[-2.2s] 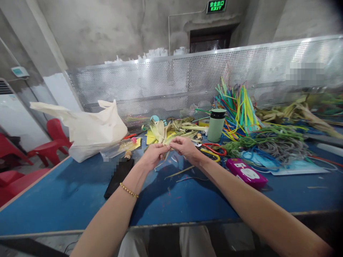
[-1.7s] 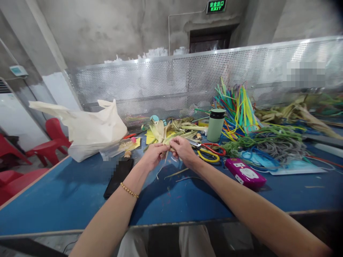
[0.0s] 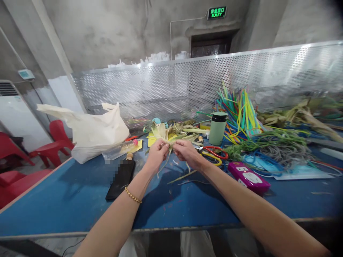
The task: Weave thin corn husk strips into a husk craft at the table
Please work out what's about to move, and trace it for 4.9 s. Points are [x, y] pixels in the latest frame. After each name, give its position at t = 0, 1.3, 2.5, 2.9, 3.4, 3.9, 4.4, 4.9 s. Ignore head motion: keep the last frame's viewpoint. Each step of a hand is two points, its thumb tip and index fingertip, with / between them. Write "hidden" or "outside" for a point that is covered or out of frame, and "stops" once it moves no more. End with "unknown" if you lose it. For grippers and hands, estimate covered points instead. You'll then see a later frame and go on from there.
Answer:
left hand: [172, 144]/[167, 148] [171, 146]/[169, 149] [173, 144]/[169, 153] [174, 148]/[168, 154] [173, 147]/[170, 153] [174, 151]/[170, 154] [177, 153]/[172, 158] [176, 150]/[172, 154]

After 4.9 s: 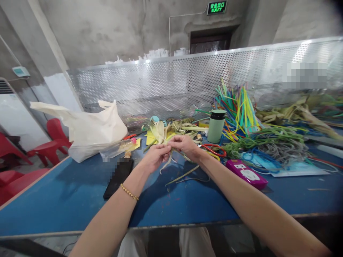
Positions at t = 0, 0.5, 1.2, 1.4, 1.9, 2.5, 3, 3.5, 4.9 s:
woven corn husk piece with loose strips: [170, 151] [170, 150] [170, 150] [169, 150] [169, 145] [167, 146] stops
left hand: [174, 148]/[170, 152] [175, 152]/[170, 153] [174, 155]/[172, 155] [174, 152]/[172, 153] [168, 145]/[166, 145] [169, 144]/[167, 146] [169, 144]/[167, 145] [170, 144]/[168, 145] [166, 146]/[166, 149]

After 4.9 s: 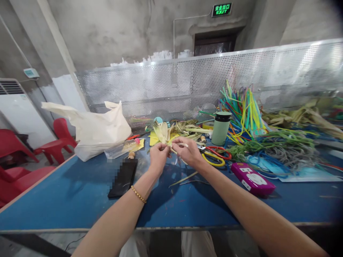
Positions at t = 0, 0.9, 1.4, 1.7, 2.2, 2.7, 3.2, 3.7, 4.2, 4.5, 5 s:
woven corn husk piece with loose strips: [170, 146] [168, 146] [169, 144] [169, 144] [171, 145] [171, 146] [166, 145] [164, 145] stops
left hand: [170, 148]/[170, 150] [165, 144]/[166, 148] [169, 144]/[170, 149] [170, 144]/[170, 148] [172, 146]/[172, 150] [173, 145]/[171, 148] [165, 140]/[162, 145] [162, 140]/[159, 145] [161, 142]/[159, 143] [160, 143]/[158, 146] [163, 143]/[162, 146]
right hand: [175, 145]/[172, 145] [170, 144]/[171, 149] [169, 144]/[170, 147] [169, 143]/[172, 148] [169, 143]/[175, 149] [170, 144]/[173, 150] [169, 152]/[171, 155] [167, 151]/[165, 148] [169, 152]/[163, 145] [166, 156]/[161, 152] [166, 155]/[165, 150]

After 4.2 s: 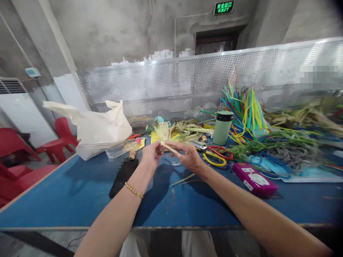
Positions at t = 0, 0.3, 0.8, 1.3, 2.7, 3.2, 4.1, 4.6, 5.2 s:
woven corn husk piece with loose strips: [165, 146] [163, 148] [164, 146] [168, 146] [175, 151] [175, 151] [176, 152] [176, 151] [174, 150]
left hand: [162, 142]/[160, 143] [161, 142]/[159, 145] [164, 143]/[163, 146] [167, 145]/[169, 150] [179, 149]/[177, 154] [177, 150]/[175, 155] [179, 151]/[175, 155] [178, 151]/[175, 154] [174, 146]/[171, 152]
right hand: [170, 152]/[164, 145] [168, 155]/[162, 151] [168, 155]/[166, 149] [172, 150]/[172, 151] [179, 149]/[180, 153] [179, 151]/[180, 156] [178, 149]/[181, 155] [177, 150]/[180, 155] [179, 148]/[178, 156]

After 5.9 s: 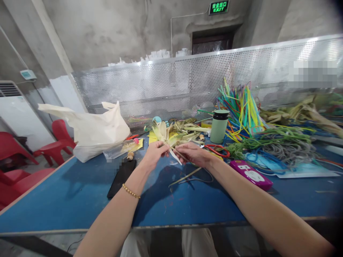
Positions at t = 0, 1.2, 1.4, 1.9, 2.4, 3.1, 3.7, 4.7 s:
left hand: [171, 146]/[168, 151] [172, 148]/[169, 153] [168, 147]/[166, 152] [166, 149]/[165, 153] [172, 154]/[173, 157] [169, 153]/[167, 155] [172, 155]/[172, 158] [176, 157]/[172, 160]

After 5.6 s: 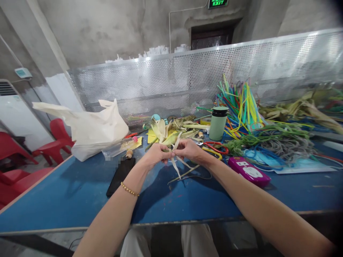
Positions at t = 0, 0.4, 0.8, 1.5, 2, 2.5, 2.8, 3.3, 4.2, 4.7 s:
left hand: [178, 155]/[171, 157] [172, 158]/[170, 157] [172, 157]/[170, 157] [170, 154]/[167, 155] [171, 156]/[169, 157] [171, 155]/[168, 156] [171, 154]/[169, 154] [171, 155]/[167, 156] [173, 158]/[170, 158] [173, 159]/[169, 159]
right hand: [173, 153]/[175, 154] [173, 154]/[175, 154] [173, 153]/[175, 154] [173, 152]/[177, 154] [177, 154]/[173, 153] [175, 141]/[174, 143] [175, 145]/[175, 148] [173, 147]/[174, 149] [172, 152]/[172, 154] [173, 153]/[172, 155]

